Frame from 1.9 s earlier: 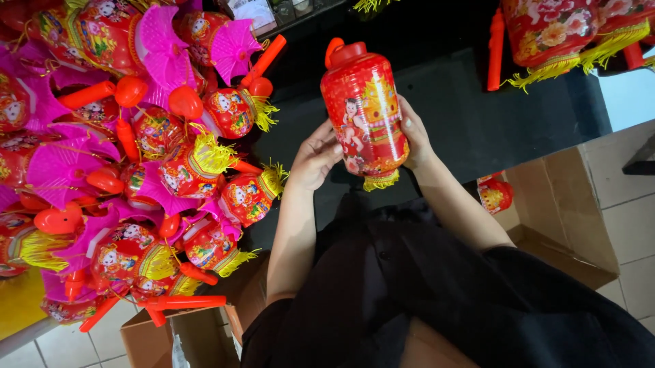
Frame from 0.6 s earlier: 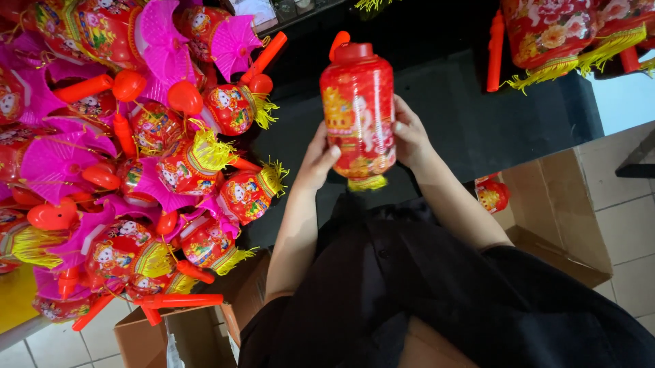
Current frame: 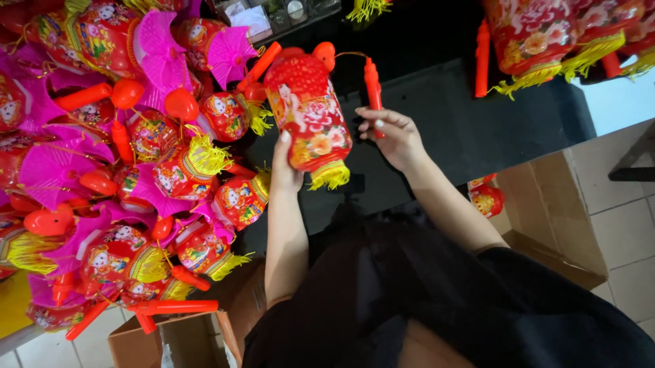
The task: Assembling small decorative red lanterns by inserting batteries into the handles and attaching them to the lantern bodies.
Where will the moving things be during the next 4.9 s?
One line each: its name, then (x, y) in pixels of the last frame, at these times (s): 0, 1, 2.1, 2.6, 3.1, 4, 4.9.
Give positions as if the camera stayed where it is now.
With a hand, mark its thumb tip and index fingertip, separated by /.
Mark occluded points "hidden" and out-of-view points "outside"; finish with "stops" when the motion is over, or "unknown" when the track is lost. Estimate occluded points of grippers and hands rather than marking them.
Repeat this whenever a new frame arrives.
red cylindrical lantern with yellow tassel: (308, 112) (287, 96) stops
red plastic handle tube: (375, 97) (379, 96) (370, 115) (377, 116) (379, 114) stops
left hand: (286, 132)/(298, 116) (397, 145)/(367, 119) (344, 91)/(364, 82) (353, 93)/(371, 89) (350, 94)/(366, 87) (356, 95)/(370, 86) (356, 93)/(371, 86)
right hand: (377, 124)/(364, 115) (383, 119)/(393, 86) (376, 129)/(381, 127) (384, 128)/(390, 121) (391, 128)/(398, 110) (388, 123)/(399, 111) (393, 120)/(395, 117)

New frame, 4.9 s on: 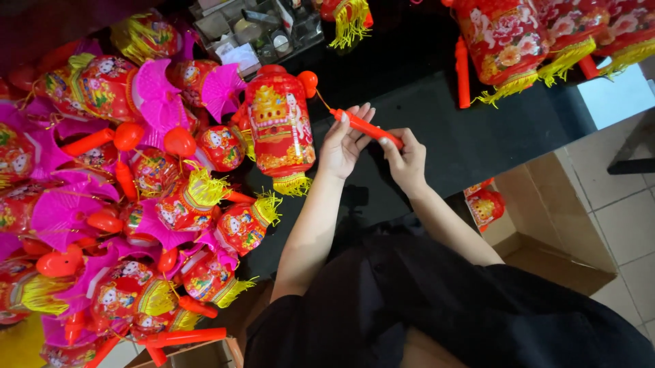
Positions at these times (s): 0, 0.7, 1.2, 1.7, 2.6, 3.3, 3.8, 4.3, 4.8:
red plastic handle tube: (372, 131) (372, 133) (357, 147) (365, 114) (362, 130) (370, 103) (383, 111) (366, 142) (366, 143)
blue and white battery: hidden hidden hidden (348, 135) hidden hidden (360, 106) stops
blue and white battery: hidden hidden hidden hidden hidden (356, 92) (342, 99) stops
left hand: (345, 115)/(358, 107) (336, 113)/(350, 105) (335, 114)/(349, 108) (344, 115)/(363, 111) (333, 114)/(350, 104) (320, 115)/(335, 111) (336, 113)/(347, 104) (338, 116)/(344, 106) (342, 116)/(346, 111)
right hand: (382, 137)/(384, 134) (378, 144)/(387, 132) (363, 164)/(362, 160) (367, 93)/(369, 84) (357, 135)/(355, 120) (364, 103)/(362, 87) (369, 103)/(368, 96) (364, 153)/(367, 146) (363, 148)/(366, 139)

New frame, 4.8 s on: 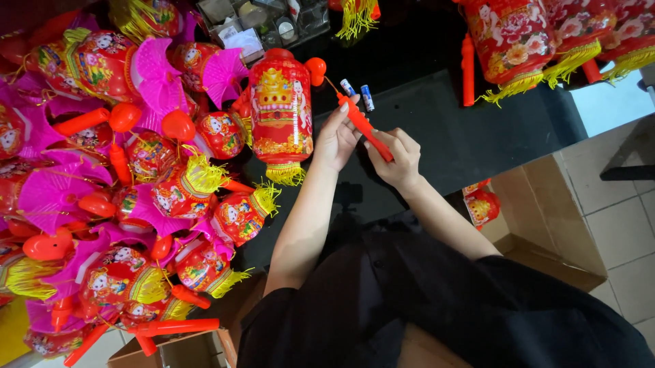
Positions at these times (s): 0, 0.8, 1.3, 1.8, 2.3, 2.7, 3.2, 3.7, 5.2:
left hand: (348, 107)/(352, 102) (347, 105)/(348, 95) (346, 106)/(344, 90) (350, 106)/(350, 93) (352, 108)/(352, 96) stops

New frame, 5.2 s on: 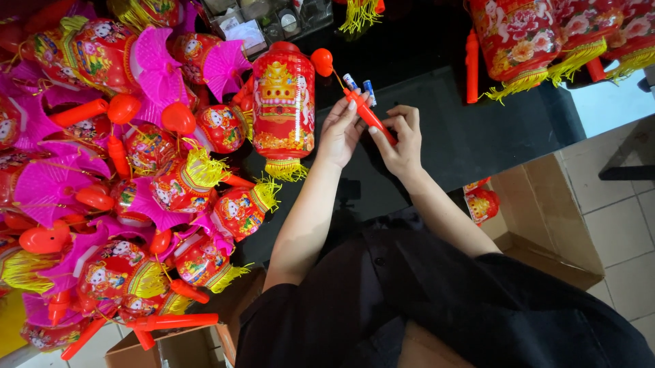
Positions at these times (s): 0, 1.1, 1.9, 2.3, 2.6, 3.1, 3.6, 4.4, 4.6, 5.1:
red cylindrical lantern with yellow tassel: (283, 104) (283, 104) (283, 104) (283, 104) (283, 104) (283, 104) (283, 104) (347, 122) (442, 153) (581, 202)
red plastic handle tube: (376, 123) (377, 124) (377, 123) (371, 121) (370, 121) (373, 121) (379, 105) (416, 134) (457, 201) (601, 227)
left hand: (355, 104)/(358, 91) (359, 104)/(360, 93) (359, 105)/(359, 93) (360, 105)/(361, 93) (359, 106)/(358, 96) (364, 111)/(362, 98) (380, 135)/(364, 113) (336, 170)/(312, 111) (412, 178)/(411, 131) (528, 190)/(538, 156)
right hand: (370, 128)/(383, 124) (366, 131)/(382, 120) (366, 130)/(381, 119) (375, 127)/(376, 128) (371, 128)/(376, 124) (374, 129)/(377, 124) (385, 121)/(386, 119) (411, 144)/(415, 121) (455, 193)/(446, 146) (610, 212)/(608, 196)

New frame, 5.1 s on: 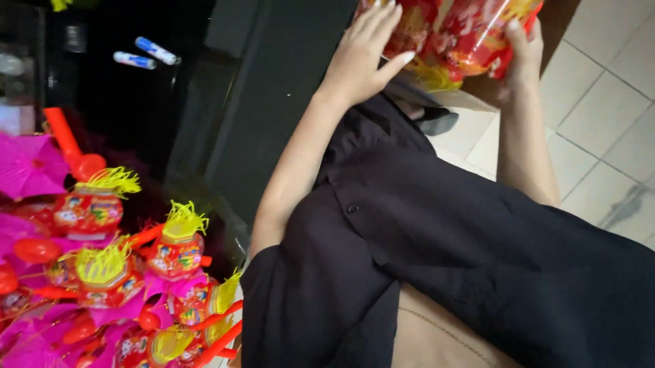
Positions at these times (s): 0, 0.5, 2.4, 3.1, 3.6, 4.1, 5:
red cylindrical lantern with yellow tassel: (481, 31) (456, 82) hidden (383, 108) stops
red plastic handle tube: (517, 46) (476, 93) hidden hidden hidden hidden hidden
red cylindrical lantern with handle and yellow tassel: hidden hidden outside (205, 54) (174, 92) (181, 93) (188, 97)
left hand: (409, 55)/(401, 8) (393, 111)/(402, 82) (206, 113)/(190, 102) (183, 138)/(110, 89) (210, 140)/(145, 99) (224, 138)/(196, 109) (230, 136)/(189, 102)
right hand: (512, 24)/(515, 3) (454, 84)/(461, 83) outside (176, 78)/(117, 14) (175, 81)/(121, 32) (132, 85)/(114, 82) (128, 104)/(120, 104)

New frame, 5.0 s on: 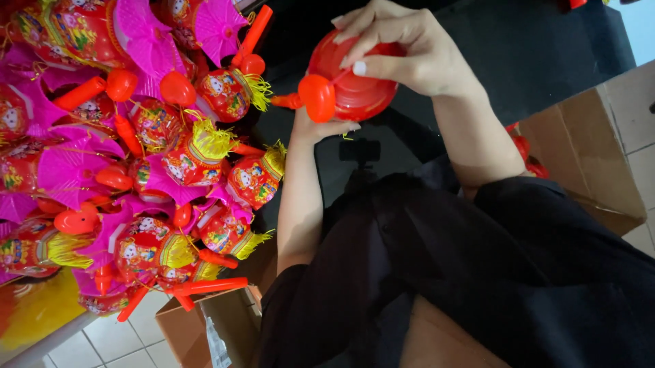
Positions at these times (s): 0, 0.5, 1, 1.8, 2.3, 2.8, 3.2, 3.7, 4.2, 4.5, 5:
red cylindrical lantern with handle and yellow tassel: (353, 76) (360, 78) (362, 81) (358, 83) (362, 82) (332, 57) (315, 60) (313, 53) (314, 57) (313, 57) (302, 63)
left hand: (357, 125)/(337, 78) (357, 133)/(348, 87) (356, 133)/(337, 76) (353, 134)/(347, 89) (356, 133)/(348, 88) (347, 110)/(334, 58) (329, 101)/(320, 55) (314, 96)/(311, 58) (298, 93)/(303, 59) (286, 87)/(303, 57) (279, 85)/(308, 55)
right hand: (354, 65)/(346, 61) (373, 70)/(354, 68) (367, 75)/(357, 68) (359, 71)/(354, 65) (363, 64)/(357, 60) (355, 96)/(361, 14) (370, 109)/(340, 61) (350, 121)/(336, 93) (354, 128)/(345, 111) (358, 126)/(363, 123) (373, 121)/(346, 121)

